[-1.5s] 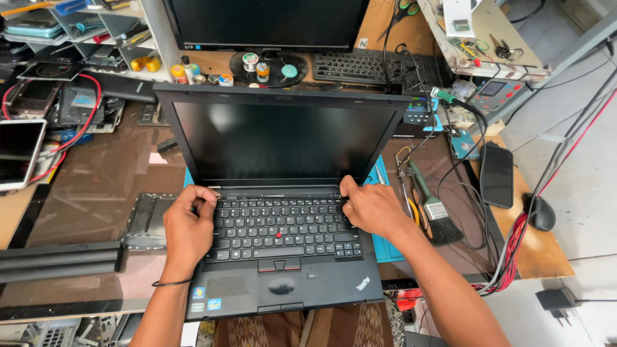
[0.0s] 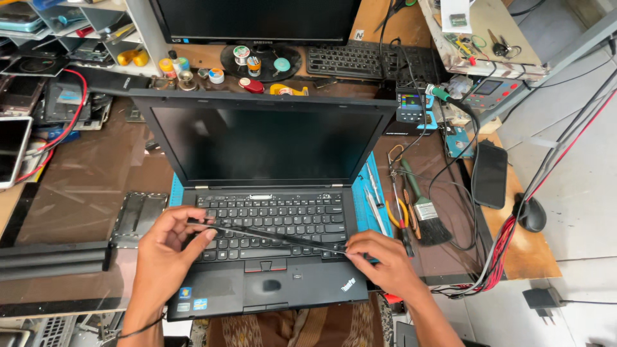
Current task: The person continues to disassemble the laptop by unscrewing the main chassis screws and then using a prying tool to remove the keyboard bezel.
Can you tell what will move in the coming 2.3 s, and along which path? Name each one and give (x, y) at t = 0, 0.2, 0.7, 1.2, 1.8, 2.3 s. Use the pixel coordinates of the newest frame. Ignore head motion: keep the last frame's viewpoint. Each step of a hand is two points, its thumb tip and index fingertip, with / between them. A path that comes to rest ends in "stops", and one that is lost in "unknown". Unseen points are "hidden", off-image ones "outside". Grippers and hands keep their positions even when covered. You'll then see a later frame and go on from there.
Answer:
left hand: (209, 233)/(202, 216) (206, 230)/(195, 216) (202, 239)/(201, 227) (195, 231)/(200, 224) (185, 230)/(195, 224) (184, 232)/(190, 228)
right hand: (349, 254)/(348, 253) (345, 251)/(342, 250) (343, 242)/(341, 243) (338, 241)/(338, 240) (339, 241)/(341, 240) (345, 238)/(340, 229)

